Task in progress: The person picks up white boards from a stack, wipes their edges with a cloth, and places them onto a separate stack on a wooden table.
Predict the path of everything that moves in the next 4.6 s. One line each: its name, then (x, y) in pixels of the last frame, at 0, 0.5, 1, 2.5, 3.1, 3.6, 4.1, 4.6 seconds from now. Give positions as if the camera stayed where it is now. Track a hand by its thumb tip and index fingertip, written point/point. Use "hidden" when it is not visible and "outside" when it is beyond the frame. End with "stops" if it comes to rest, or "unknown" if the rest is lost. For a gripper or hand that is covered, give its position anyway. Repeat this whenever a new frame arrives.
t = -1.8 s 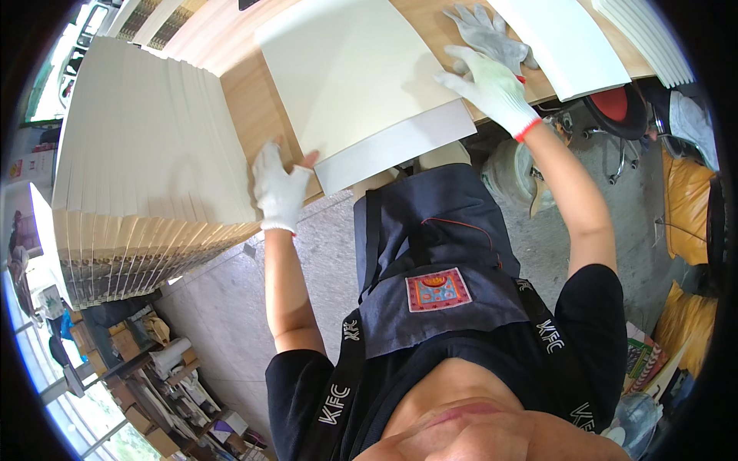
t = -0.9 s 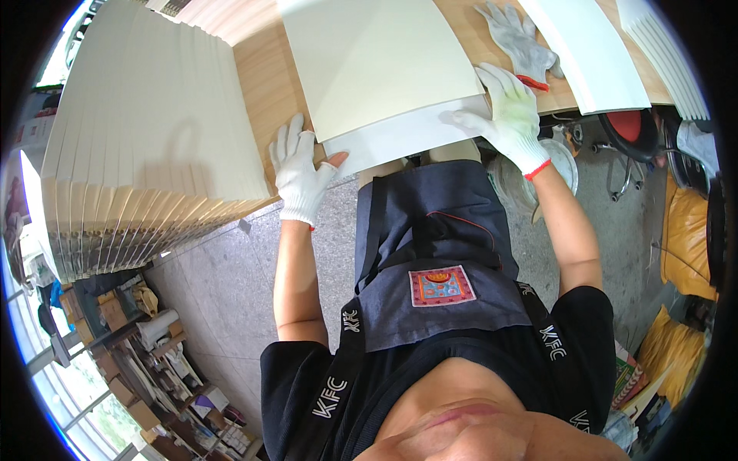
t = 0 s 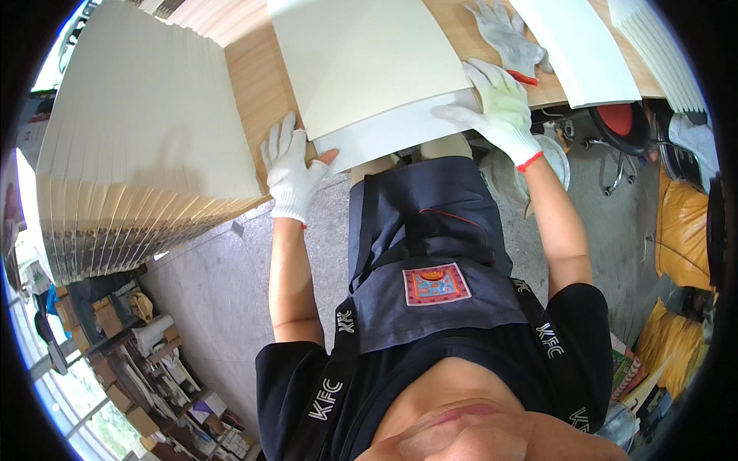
white paper block: (363, 53) (364, 55) (363, 52) (368, 34) stops
grey work glove with red cuff: (510, 41) (510, 41) (510, 41) (510, 41) (510, 41) (462, 82) (309, 158) (441, 96)
printed spine wrapper with white back: (394, 129) (396, 131) (393, 128) (379, 96) (370, 101) (365, 104) (390, 95) (366, 109)
left hand: (334, 153)/(301, 128) (335, 151)/(304, 128) (331, 153)/(301, 124) (340, 111)/(322, 113) (339, 106)/(383, 87) (347, 101)/(390, 79) (395, 95)/(419, 62) (355, 99)/(404, 88)
right hand: (447, 111)/(470, 65) (446, 111)/(470, 64) (446, 110)/(470, 63) (416, 80)/(430, 74) (414, 76)/(422, 67) (476, 75)/(459, 59) (320, 139)/(316, 135) (460, 95)/(449, 88)

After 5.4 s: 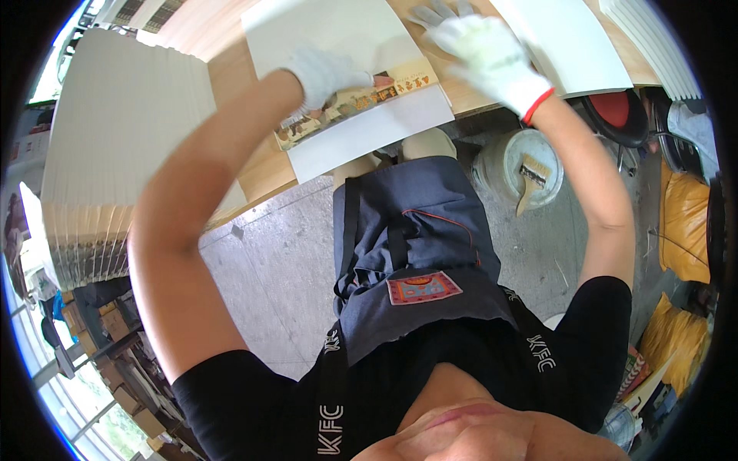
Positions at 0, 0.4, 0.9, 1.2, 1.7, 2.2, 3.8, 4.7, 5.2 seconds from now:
white paper block: (329, 48) (329, 48) (332, 30) (308, 39) (45, 157) (33, 170) hidden hidden hidden
white paper block: (565, 37) (565, 37) (565, 37) (565, 37) (565, 37) (565, 37) (584, 35) (578, 24) (485, 9)
grey work glove with red cuff: (452, 25) (473, 29) stops
printed spine wrapper with white back: (357, 104) (351, 102) (359, 80) (330, 82) (80, 236) (43, 201) (32, 233) stops
left hand: (322, 105)/(365, 85) (307, 148)/(316, 139) (288, 103)/(297, 93) (263, 107)/(271, 97) (49, 291)/(41, 246) (47, 250)/(56, 236) (524, 38)/(535, 51) (540, 30)/(542, 32) outside
right hand: (452, 48)/(434, 32) (431, 55)/(416, 35) (417, 25)/(416, 19) (375, 8)/(368, 14) unknown

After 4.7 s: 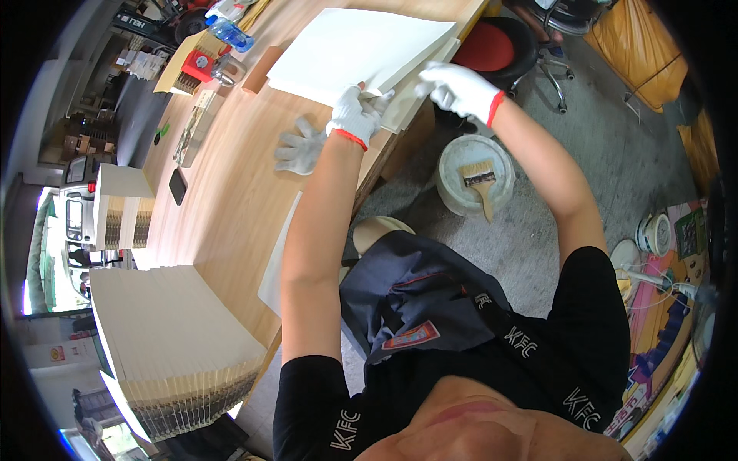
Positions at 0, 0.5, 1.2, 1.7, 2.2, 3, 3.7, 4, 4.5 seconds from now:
white paper block: (360, 55) (286, 144) (239, 250) (239, 252) (238, 255) (235, 264) (235, 269) (234, 267) (233, 274)
printed spine wrapper with white back: (277, 265) (277, 265) (277, 265) (294, 273) (292, 270) (293, 281) stops
left hand: (355, 86)/(360, 85) (237, 192)/(240, 177) (280, 296)/(251, 297) (297, 301)/(267, 297) (297, 300)/(266, 296) (294, 309)/(264, 303) stops
right hand: (426, 71)/(417, 78) (354, 75)/(351, 81) (311, 200)/(315, 164) (329, 222)/(314, 175) (325, 217)/(307, 173) (329, 232)/(309, 185) stops

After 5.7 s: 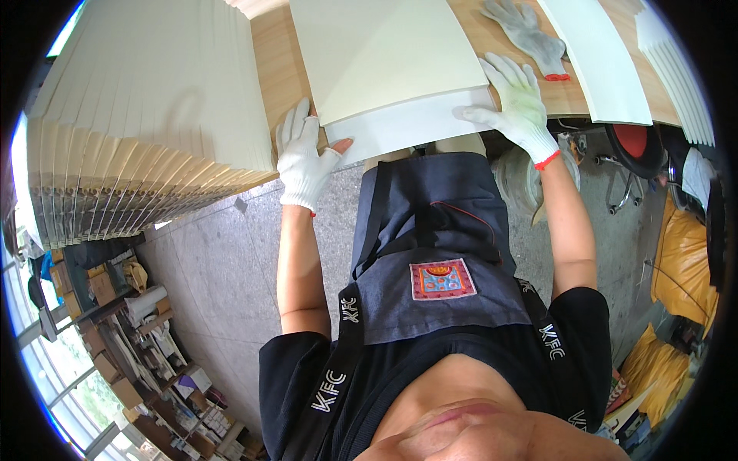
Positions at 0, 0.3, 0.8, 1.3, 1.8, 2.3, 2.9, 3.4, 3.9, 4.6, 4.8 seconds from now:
white paper block: (386, 48) (392, 38) (392, 38) (392, 38) (398, 38) (394, 43) (386, 50) (393, 33) stops
printed spine wrapper with white back: (406, 124) (412, 119) (427, 111) (395, 85) (407, 122) (406, 125) (406, 125) (414, 118) (420, 111) (391, 87) (391, 88)
left hand: (346, 142)/(314, 110) (370, 152)/(357, 110) (368, 135)/(372, 114) (345, 94)/(335, 88) (339, 133)/(312, 111) (338, 135)/(312, 110) (342, 136)/(315, 116) (372, 153)/(363, 104) (366, 139)/(367, 106) (347, 98)/(329, 96) (346, 94)/(349, 64)
right hand: (464, 111)/(486, 59) (467, 104)/(488, 53) (464, 73)/(462, 58) (431, 76)/(458, 72) (467, 95)/(489, 64) (461, 103)/(486, 68) (464, 105)/(485, 67) (467, 98)/(487, 63) (437, 73)/(457, 76) (435, 75)/(451, 65) (435, 73)/(450, 69)

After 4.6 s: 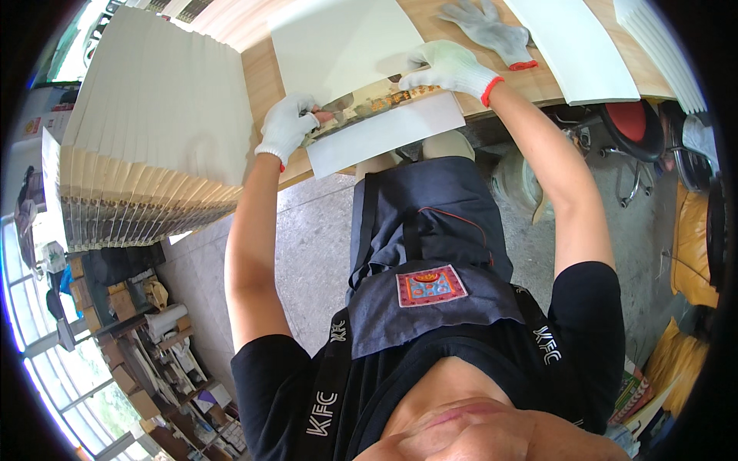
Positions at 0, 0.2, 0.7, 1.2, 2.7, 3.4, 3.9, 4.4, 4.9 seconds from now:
white paper block: (346, 52) (346, 52) (346, 52) (346, 52) (346, 52) (347, 40) (343, 30) outside (44, 130)
grey work glove with red cuff: (494, 32) (494, 32) (479, 24) (384, 107) (435, 100) (508, 59) stops
printed spine wrapper with white back: (367, 103) (367, 103) (372, 102) (350, 113) (359, 110) (368, 100) (363, 78) (298, 62) (53, 159)
left hand: (329, 117)/(314, 117) (328, 114)/(328, 85) (326, 105)/(395, 92) (340, 102)/(394, 87) (346, 100)/(382, 87) (318, 126)/(322, 120) (311, 95)/(319, 92) (187, 116)/(186, 90) (43, 217)/(51, 209)
right hand: (404, 85)/(421, 73) (403, 84)/(420, 77) (483, 31)/(483, 22) (413, 110)/(395, 100) (451, 103)/(447, 92) (445, 99)/(425, 75) (409, 7)/(412, 25) outside unknown

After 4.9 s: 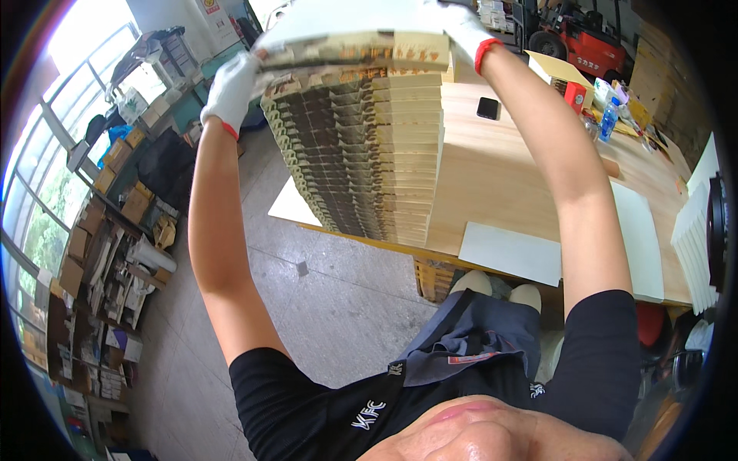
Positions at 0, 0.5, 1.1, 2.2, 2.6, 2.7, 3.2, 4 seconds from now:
white paper block: (352, 25) (361, 47) (433, 52) (433, 52) (433, 52) (433, 52) hidden hidden
white paper block: (640, 236) (640, 236) (640, 236) (650, 237) (589, 215) (563, 206) (526, 207) (523, 210)
printed spine wrapper with white back: (352, 52) (357, 65) (369, 61) (369, 61) (369, 61) (369, 61) hidden hidden
left hand: (261, 58)/(263, 66) (269, 83)/(270, 87) (555, 228)/(554, 207) (620, 216)/(623, 220) (545, 188)/(548, 182) (513, 187)/(515, 175) (461, 238)/(447, 216) (463, 253)/(452, 222)
right hand: (428, 9)/(423, 11) (422, 37)/(426, 51) (510, 237)/(506, 239) (655, 282)/(644, 274) (619, 250)/(606, 249) (594, 237)/(582, 240) (550, 254)/(565, 248) (534, 273)/(561, 247)

